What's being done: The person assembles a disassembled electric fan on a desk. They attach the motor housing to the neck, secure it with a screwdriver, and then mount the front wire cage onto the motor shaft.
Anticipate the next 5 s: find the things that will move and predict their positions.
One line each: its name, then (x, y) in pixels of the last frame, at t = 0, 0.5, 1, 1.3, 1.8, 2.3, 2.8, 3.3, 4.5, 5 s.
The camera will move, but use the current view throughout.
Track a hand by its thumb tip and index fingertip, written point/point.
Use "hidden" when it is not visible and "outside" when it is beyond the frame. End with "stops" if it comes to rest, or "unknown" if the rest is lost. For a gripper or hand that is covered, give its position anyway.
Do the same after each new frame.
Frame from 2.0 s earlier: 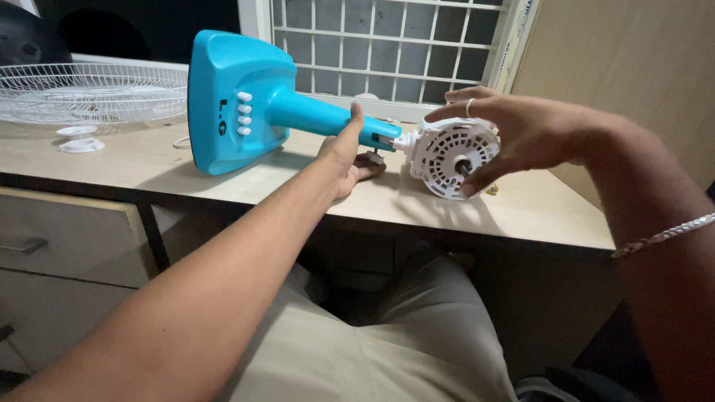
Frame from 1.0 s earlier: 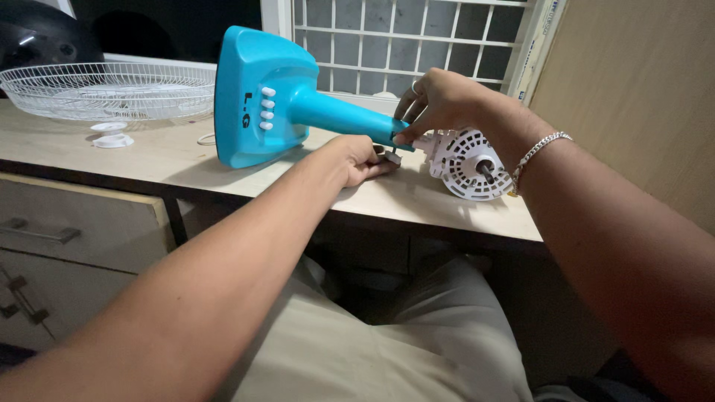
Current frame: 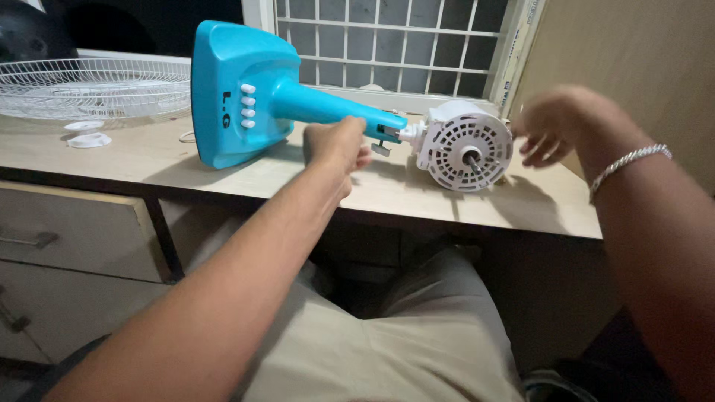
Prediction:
yellow-handled screwdriver: (518, 170) (530, 158) (458, 43) (418, 70) (412, 73) (408, 71) (409, 73) (416, 79) (408, 75) (409, 73)
left hand: (360, 128)/(360, 133) (381, 110)/(410, 146) (362, 112)/(399, 135) (358, 116)/(396, 131) (357, 119)/(398, 135) (350, 121)/(390, 135) (350, 122)/(394, 137) (350, 121)/(396, 136) (377, 120)/(391, 133) (379, 115)/(393, 134)
right hand: (503, 138)/(511, 146) (514, 144)/(520, 145) (444, 49)/(441, 42) (412, 68)/(416, 64) (406, 78)/(410, 39) (402, 49)/(400, 32) (408, 43)/(402, 33) (431, 61)/(417, 36) (404, 42)/(403, 39) (414, 40)/(403, 35)

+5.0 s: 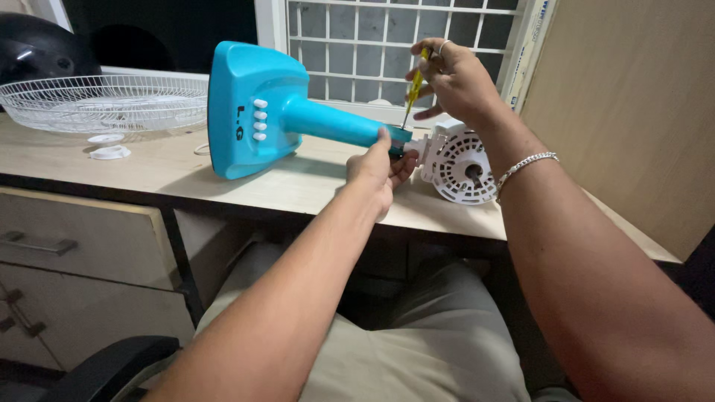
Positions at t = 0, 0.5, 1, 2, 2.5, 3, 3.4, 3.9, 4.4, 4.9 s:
blue table fan body with white motor housing: (336, 125) (344, 125) (359, 130) (362, 131) (353, 132) stops
yellow-handled screwdriver: (414, 88) (422, 93) (441, 95) stops
left hand: (385, 127)/(398, 146) (401, 118)/(405, 138) (416, 124)/(423, 144) (420, 125)/(422, 146) (413, 126)/(415, 145) stops
right hand: (419, 57)/(409, 51) (427, 68)/(421, 51) (456, 75)/(444, 60) (442, 67)/(444, 47) (443, 56)/(434, 51) (440, 62)/(432, 54) (440, 67)/(433, 54) (437, 72)/(434, 53) (438, 69)/(435, 51) (433, 71)/(436, 52)

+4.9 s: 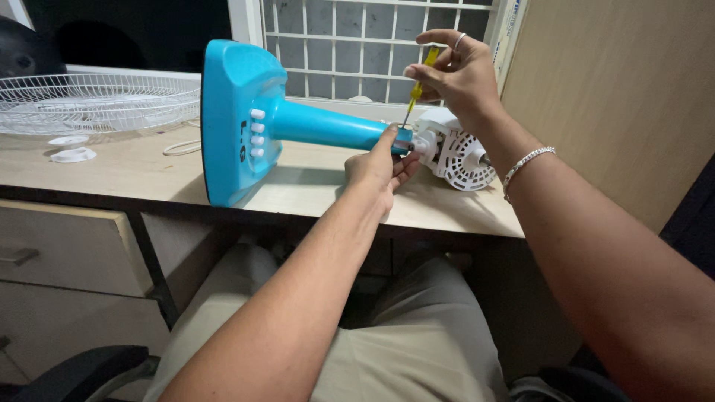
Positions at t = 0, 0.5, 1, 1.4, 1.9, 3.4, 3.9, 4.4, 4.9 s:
right hand: (410, 67)/(412, 47) (422, 49)/(415, 44) (423, 54)/(422, 42) (418, 59)/(416, 47) (419, 61)/(415, 50) (413, 71)/(408, 45) (417, 67)/(413, 50) (419, 60)/(414, 49) (416, 57)/(418, 54)

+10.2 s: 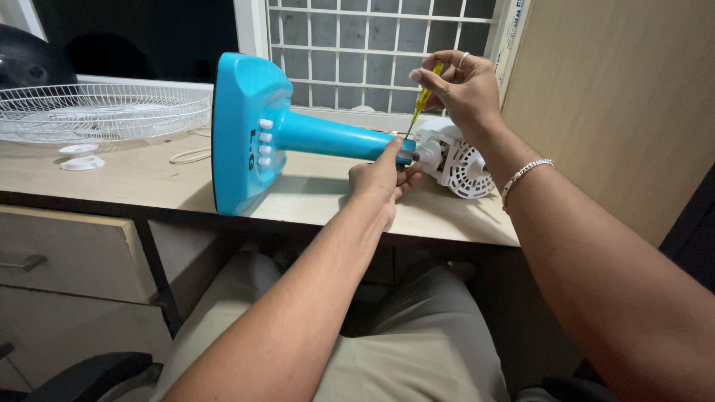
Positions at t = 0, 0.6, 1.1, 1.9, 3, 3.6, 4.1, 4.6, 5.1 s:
right hand: (418, 73)/(421, 67) (420, 68)/(420, 68) (421, 75)/(416, 65) (421, 73)/(418, 59) (422, 73)/(416, 53) (421, 77)/(416, 59) (418, 75)/(413, 65) (407, 83)/(413, 57) (412, 79)/(413, 68)

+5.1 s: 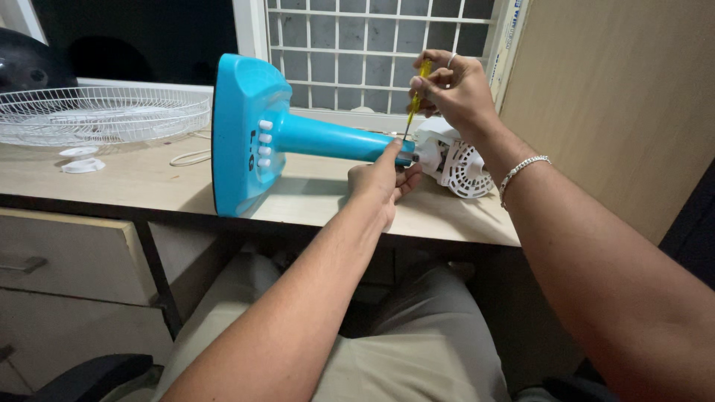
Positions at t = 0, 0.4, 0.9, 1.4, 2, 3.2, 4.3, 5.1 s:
yellow-handled screwdriver: (416, 98) (416, 99) (414, 99) (450, 69) hidden (521, 195) stops
left hand: (398, 142)/(399, 159) (399, 141)/(401, 157) (399, 141)/(400, 159) (400, 142)/(403, 158) (349, 129)/(344, 150) (407, 171)/(411, 146) (404, 149)/(396, 143) (340, 122)/(354, 148)
right hand: (413, 79)/(414, 68) (405, 90)/(415, 60) (410, 91)/(412, 66) (439, 55)/(463, 27) (505, 178)/(509, 173) (470, 157)/(478, 147) (467, 90)/(483, 111) (483, 92)/(484, 124)

